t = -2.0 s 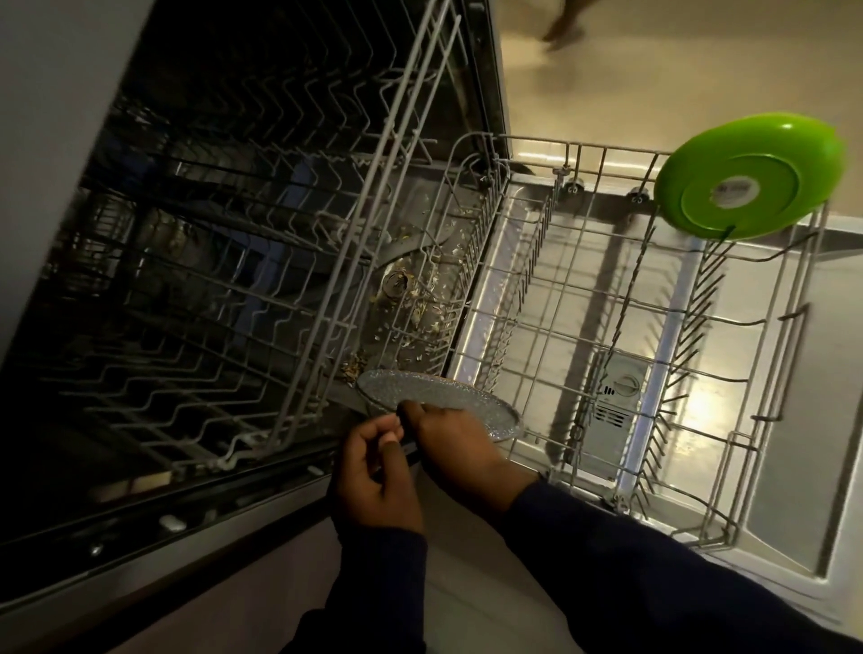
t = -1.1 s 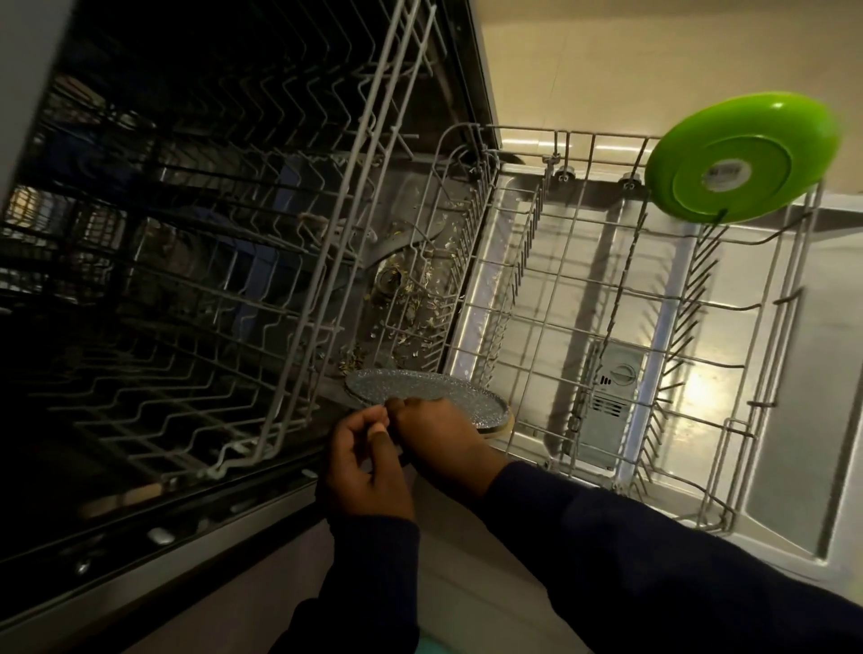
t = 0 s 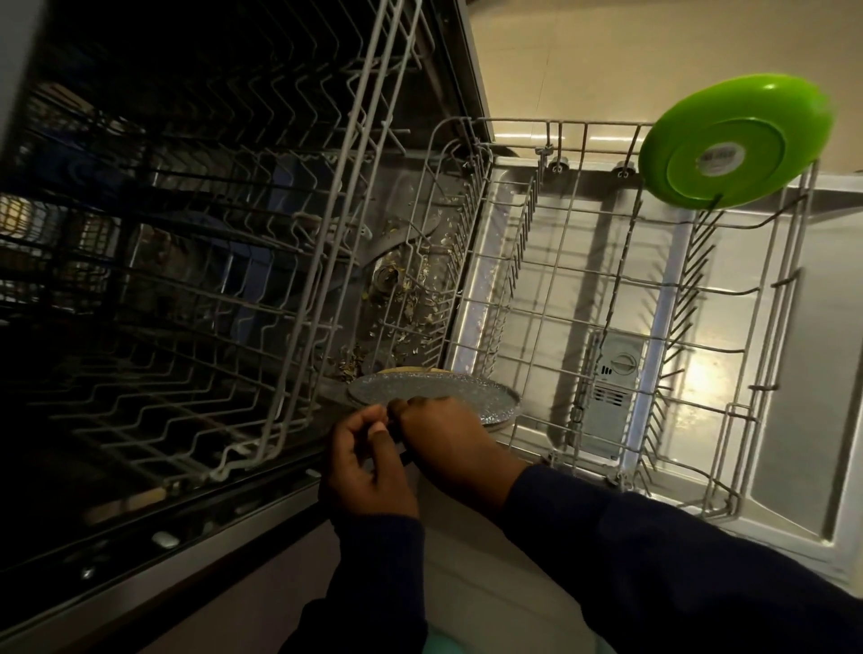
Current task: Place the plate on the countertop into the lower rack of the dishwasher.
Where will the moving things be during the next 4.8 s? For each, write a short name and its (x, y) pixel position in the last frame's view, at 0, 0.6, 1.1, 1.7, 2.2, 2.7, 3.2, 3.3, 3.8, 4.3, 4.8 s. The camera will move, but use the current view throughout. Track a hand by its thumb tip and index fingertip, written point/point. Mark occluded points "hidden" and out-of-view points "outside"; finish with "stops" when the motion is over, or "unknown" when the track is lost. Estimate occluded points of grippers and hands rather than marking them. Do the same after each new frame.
gray speckled plate: (434, 396) (469, 391) (472, 390) (453, 387) (445, 384) (432, 390) (454, 401) stops
left hand: (378, 428)/(379, 410) (383, 429)/(383, 411) (373, 438)/(377, 418) (370, 436)/(371, 419) (386, 418)/(385, 403) (377, 413)/(361, 381) unknown
right hand: (388, 419)/(386, 411) (435, 413)/(425, 399) (434, 413)/(421, 399) (415, 413)/(405, 397) (464, 425)/(449, 397) (486, 414)/(465, 375) unknown

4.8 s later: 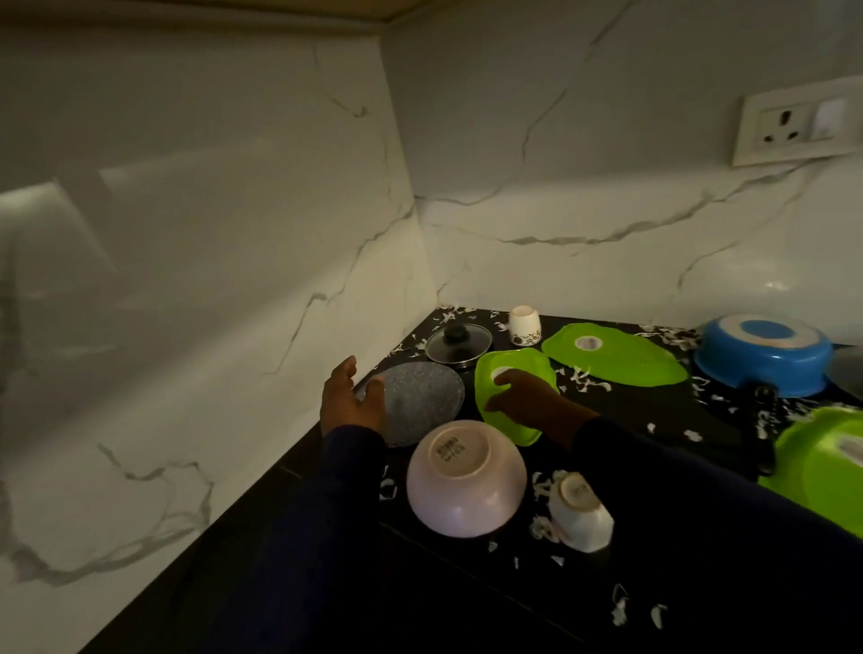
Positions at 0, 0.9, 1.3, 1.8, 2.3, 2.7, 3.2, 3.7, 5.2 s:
gray speckled plate: (413, 402) (390, 396) (421, 338) outside hidden hidden hidden hidden hidden
left hand: (375, 375)/(350, 358) (343, 378)/(327, 362) (346, 347)/(330, 329) (681, 291)/(663, 264) unknown
right hand: (491, 407)/(497, 388) (431, 392)/(421, 388) (452, 332)/(447, 327) outside unknown

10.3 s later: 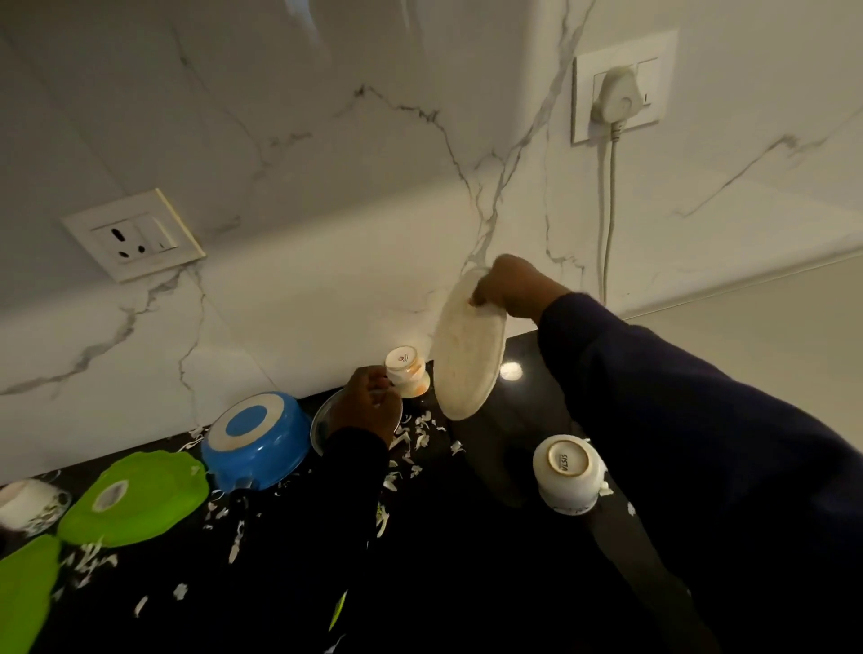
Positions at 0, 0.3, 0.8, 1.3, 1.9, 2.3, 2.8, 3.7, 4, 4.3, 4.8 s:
white round plate: (469, 344) (470, 342) (477, 582) hidden hidden outside outside outside outside stops
left hand: (390, 384)/(382, 367) (365, 401)/(361, 373) (327, 577)/(322, 520) outside outside outside outside outside outside outside outside
right hand: (474, 298)/(486, 287) (459, 295)/(470, 284) (457, 500)/(479, 458) unknown

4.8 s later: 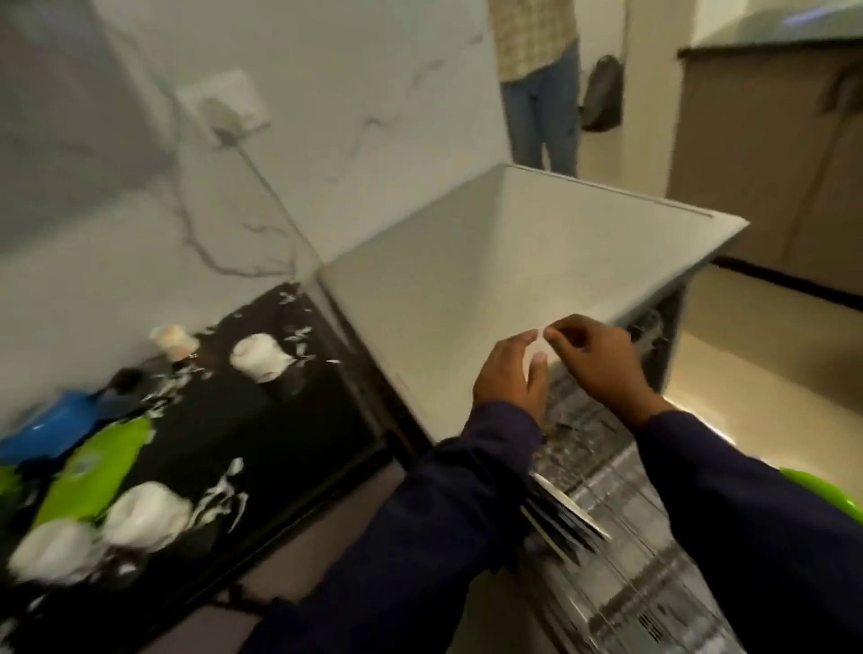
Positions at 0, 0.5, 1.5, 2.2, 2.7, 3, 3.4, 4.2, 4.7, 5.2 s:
green leaf-shaped tray: (92, 472) (92, 472) (92, 472) (92, 472) (98, 492) (109, 490) (108, 486) (15, 454) outside outside
left hand: (538, 351)/(532, 335) (158, 382)/(149, 355) outside outside (0, 503)/(13, 506) (31, 499)/(28, 492) (37, 498)/(33, 488) outside outside outside
right hand: (545, 333)/(545, 335) (219, 345)/(228, 337) (16, 461)/(27, 438) (69, 458)/(98, 426) (76, 467)/(121, 429) (80, 459)/(127, 423) (81, 450)/(123, 429) outside/(13, 383) outside outside

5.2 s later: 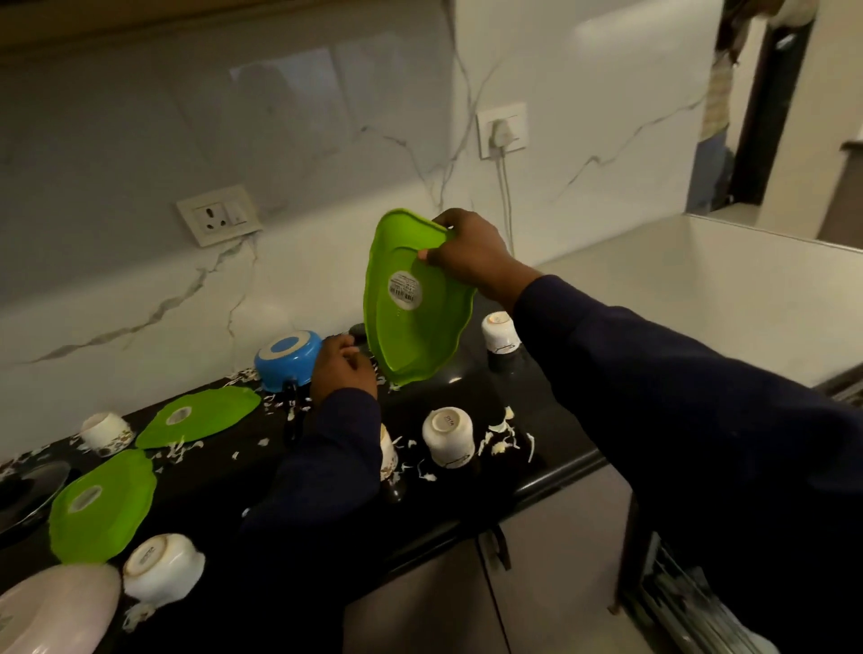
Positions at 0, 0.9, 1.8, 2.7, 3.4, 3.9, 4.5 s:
green leaf-shaped tray: (417, 298) outside outside outside outside outside outside
left hand: (350, 353)/(349, 342) (799, 363)/(787, 354) outside outside outside (862, 626)/(860, 624) outside
right hand: (417, 249)/(431, 221) outside outside outside outside outside outside

